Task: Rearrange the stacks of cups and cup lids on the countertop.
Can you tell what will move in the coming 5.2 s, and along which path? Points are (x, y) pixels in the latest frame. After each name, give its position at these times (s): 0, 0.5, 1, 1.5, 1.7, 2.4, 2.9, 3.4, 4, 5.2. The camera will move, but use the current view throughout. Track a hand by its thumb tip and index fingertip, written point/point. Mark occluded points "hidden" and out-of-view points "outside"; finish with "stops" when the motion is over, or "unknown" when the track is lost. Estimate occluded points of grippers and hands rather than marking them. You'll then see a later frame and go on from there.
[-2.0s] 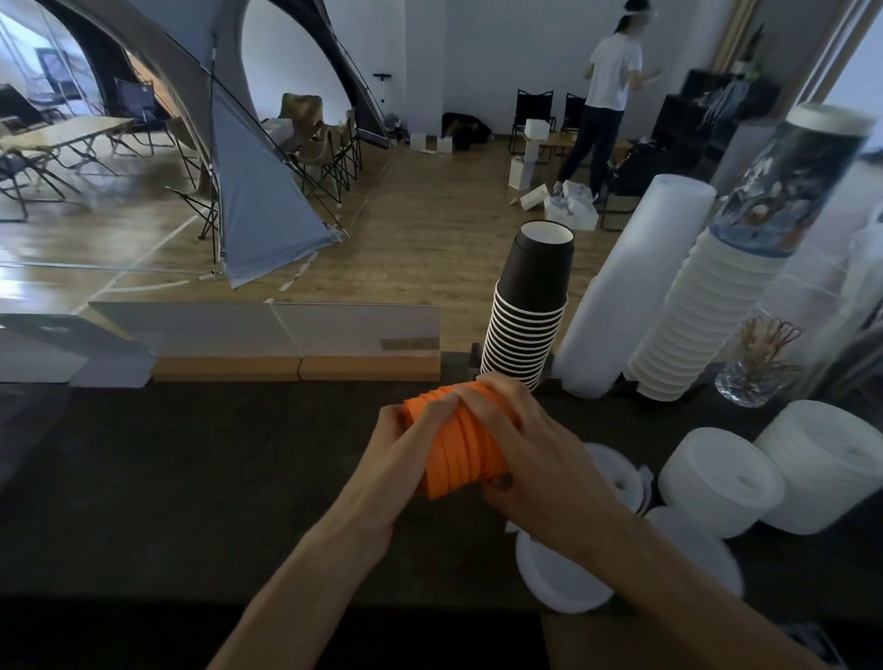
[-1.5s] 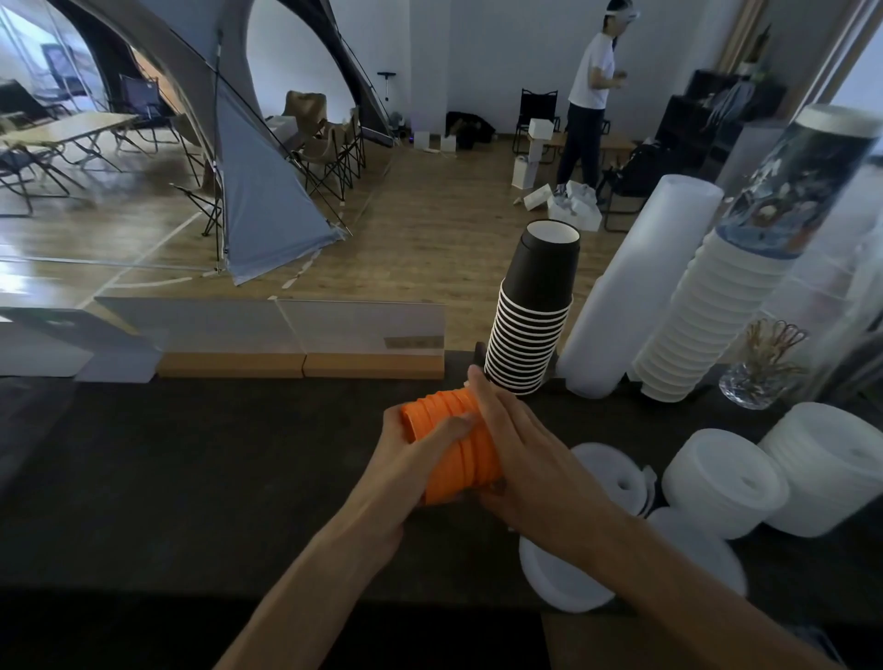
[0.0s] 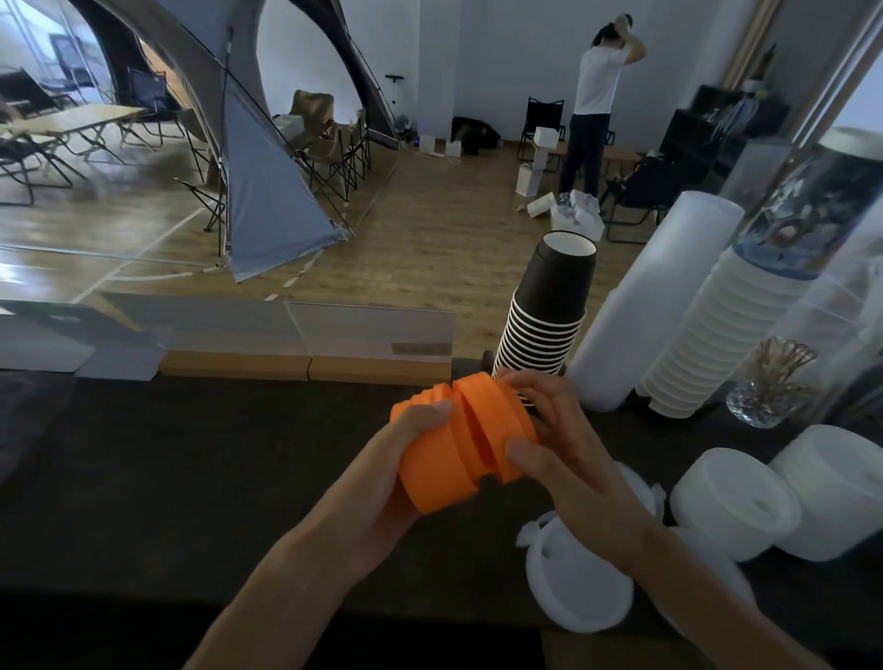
stack of orange lids: (459, 442) (468, 450) (484, 467) (490, 475) (490, 474) (471, 436) (471, 414) (458, 401) (487, 414) (487, 414)
stack of translucent lids: (577, 576) (577, 576) (577, 576) (577, 576) (577, 576) (577, 576) (577, 576) (577, 576) (577, 576) (601, 556)
stack of translucent lids: (713, 573) (713, 573) (713, 573) (713, 573) (713, 573) (713, 573) (713, 573) (713, 573) (713, 573) (826, 666)
right hand: (509, 454)/(507, 376) (488, 471)/(493, 384) (479, 515)/(487, 394) (494, 419)/(474, 428) (495, 415)/(471, 420) (493, 405)/(482, 403) (500, 405)/(492, 408) (507, 392)/(499, 389) (774, 572)/(769, 551) (721, 603)/(719, 622)

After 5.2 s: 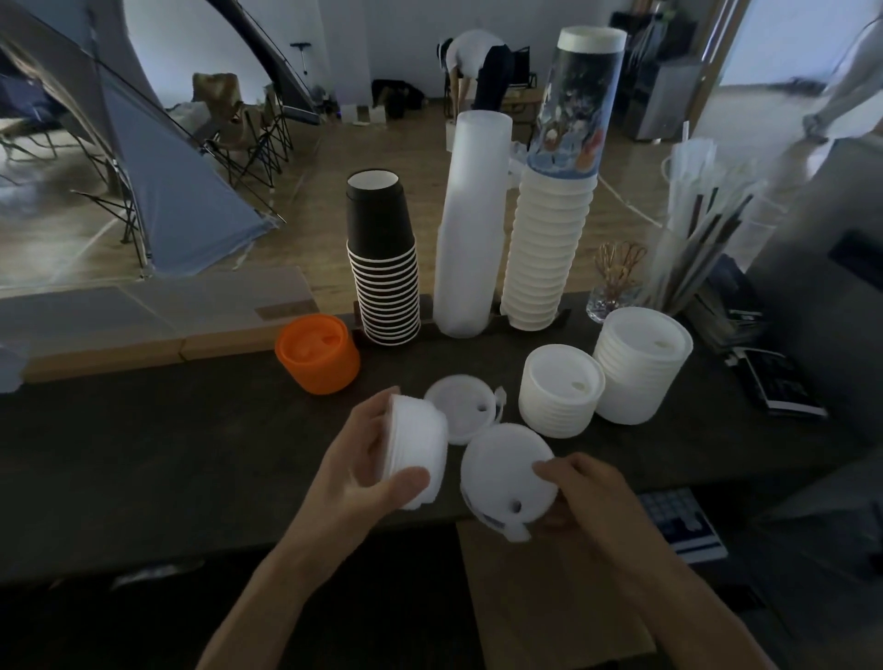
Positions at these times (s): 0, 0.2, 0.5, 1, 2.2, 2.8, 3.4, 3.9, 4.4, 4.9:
stack of translucent lids: (413, 450) (436, 441) (420, 447) (420, 458) (426, 447) (425, 427) (424, 425) (420, 417) (394, 395) (407, 404)
stack of translucent lids: (506, 478) (503, 483) (492, 456) (479, 467) (462, 439) (448, 436) (448, 434) (446, 412) hidden hidden
left hand: (434, 486)/(409, 389) (464, 495)/(435, 372) (453, 498)/(420, 381) (442, 497)/(420, 389) (430, 390)/(425, 396) (443, 399)/(448, 352) (437, 385)/(436, 358) (449, 464)/(396, 361) (424, 430)/(373, 367) (435, 431)/(378, 370)
right hand: (529, 469)/(537, 486) (513, 447)/(522, 465) (502, 434)/(493, 425) (468, 433)/(444, 438) (442, 491)/(440, 382) (466, 423)/(429, 411) (444, 405)/(434, 408) (468, 394)/(425, 438) (481, 417)/(482, 430) (456, 403)/(477, 401)

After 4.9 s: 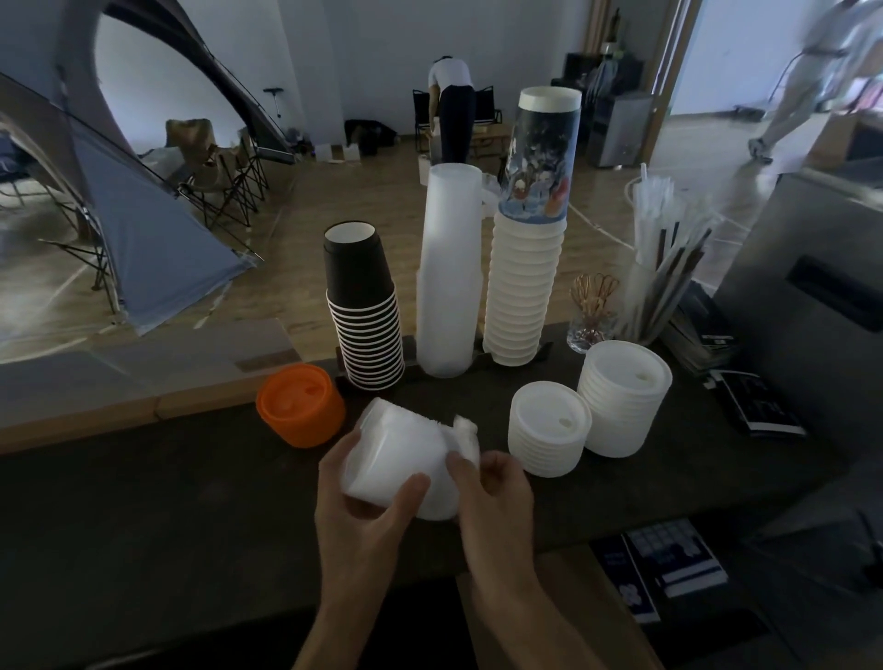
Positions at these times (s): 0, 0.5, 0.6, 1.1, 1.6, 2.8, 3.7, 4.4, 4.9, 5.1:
stack of translucent lids: (396, 457) (378, 456) (375, 455) (370, 454) (369, 444) (415, 387) stops
short stack of translucent lids: (450, 472) (423, 454) (417, 457) (405, 466) (397, 464) hidden hidden hidden hidden hidden
short stack of white lids: (548, 428) (548, 428) (548, 428) (548, 428) (548, 428) (548, 428) (549, 430) (550, 446) stops
tall stack of white lids: (622, 398) (622, 398) (622, 398) (622, 398) (622, 398) (622, 398) (639, 387) (578, 368) (570, 375) (571, 377)
left hand: (426, 487)/(364, 424) (405, 473)/(335, 433) (402, 482)/(337, 426) (391, 492)/(347, 426) (389, 506)/(325, 401) (425, 432)/(380, 364) (583, 476)/(509, 385) (582, 457)/(522, 391) stops
right hand: (445, 453)/(466, 448) (421, 456)/(451, 427) (403, 477)/(435, 417) (387, 505)/(408, 407) (378, 509)/(407, 428) (460, 440)/(479, 390) (600, 436)/(647, 379) (553, 427)/(580, 356) (541, 431)/(589, 366) (537, 436)/(588, 369)

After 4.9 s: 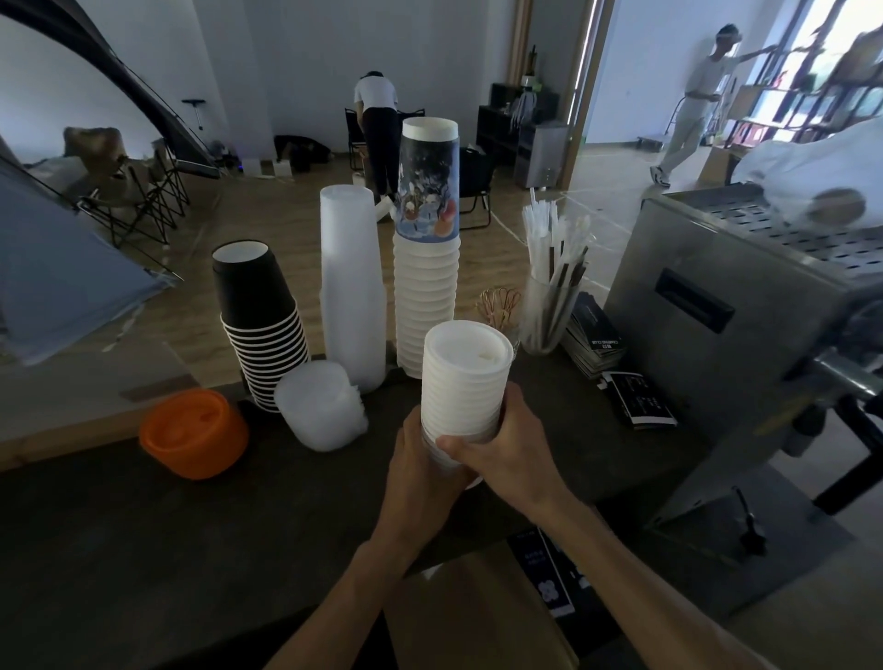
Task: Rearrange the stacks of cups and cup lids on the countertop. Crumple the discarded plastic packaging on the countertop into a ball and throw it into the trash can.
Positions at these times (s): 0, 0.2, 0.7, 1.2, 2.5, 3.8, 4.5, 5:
short stack of white lids: (453, 456) (453, 458) (426, 408) (412, 395) (416, 402) stops
tall stack of white lids: (465, 384) (465, 387) (431, 339) (411, 335) stops
left hand: (485, 458)/(429, 407) (483, 462)/(429, 409) (459, 409)/(409, 361) (444, 393)/(388, 356) (317, 537)/(298, 494) unknown
right hand: (437, 440)/(483, 375) (433, 446)/(483, 378) (408, 399)/(451, 332) (394, 388)/(429, 325) (352, 509)/(365, 468) outside outside outside

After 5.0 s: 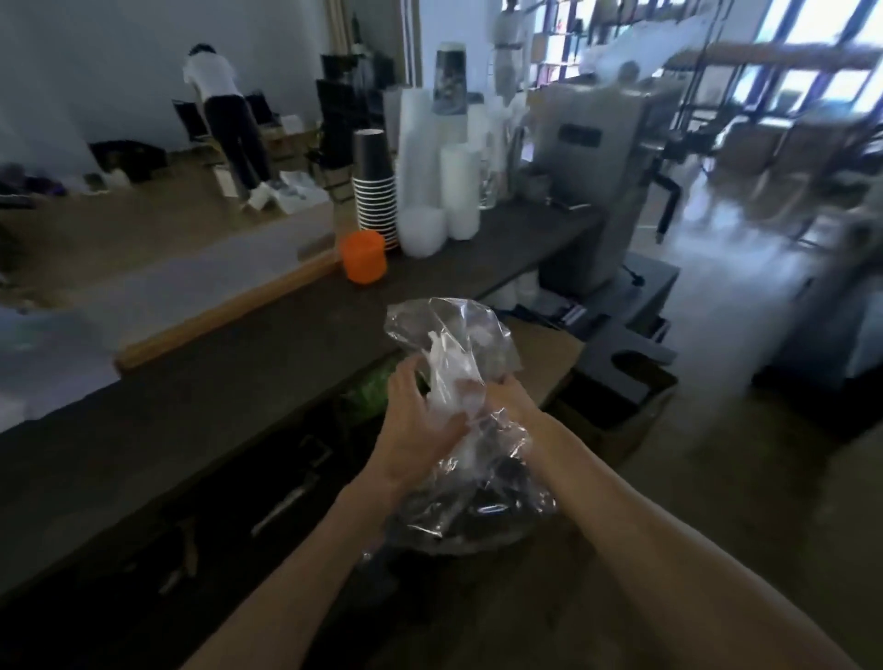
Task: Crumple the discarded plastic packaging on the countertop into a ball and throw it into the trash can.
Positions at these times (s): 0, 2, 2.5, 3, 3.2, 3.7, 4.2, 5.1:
clear plastic bag with white label: (459, 426) (695, 396) (664, 403) hidden hidden hidden hidden hidden
cardboard trash box: (617, 412) (680, 405) (665, 414) (599, 397) (605, 390) stops
left hand: (486, 409)/(444, 350) (689, 391)/(683, 383) (660, 404)/(638, 398) (656, 367)/(645, 359) (645, 360)/(632, 353) (567, 401)/(557, 397) (330, 576)/(309, 559) outside
right hand: (467, 398)/(469, 384) (735, 432)/(720, 430) (719, 428)/(696, 421) (644, 391)/(632, 387) (652, 370)/(638, 368) (570, 390)/(559, 390) (335, 530)/(323, 528) outside

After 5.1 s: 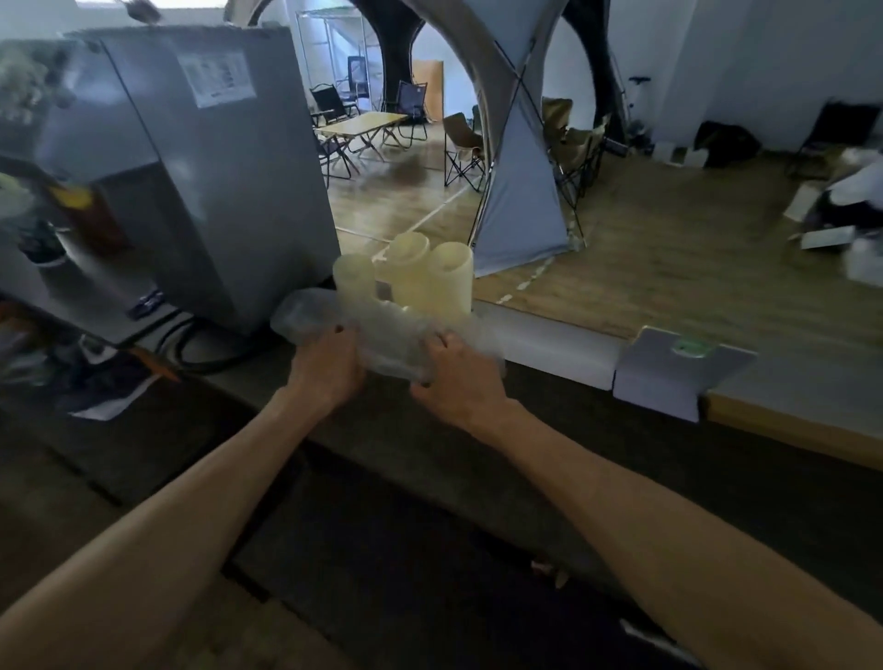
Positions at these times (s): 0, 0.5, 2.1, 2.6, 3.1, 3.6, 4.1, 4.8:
frosted plastic sleeve: (384, 336) (359, 333) hidden hidden hidden outside outside hidden
left hand: (366, 352)/(358, 322) (377, 372)/(390, 364) unknown
right hand: (415, 381)/(421, 331) (384, 370)/(411, 327) unknown

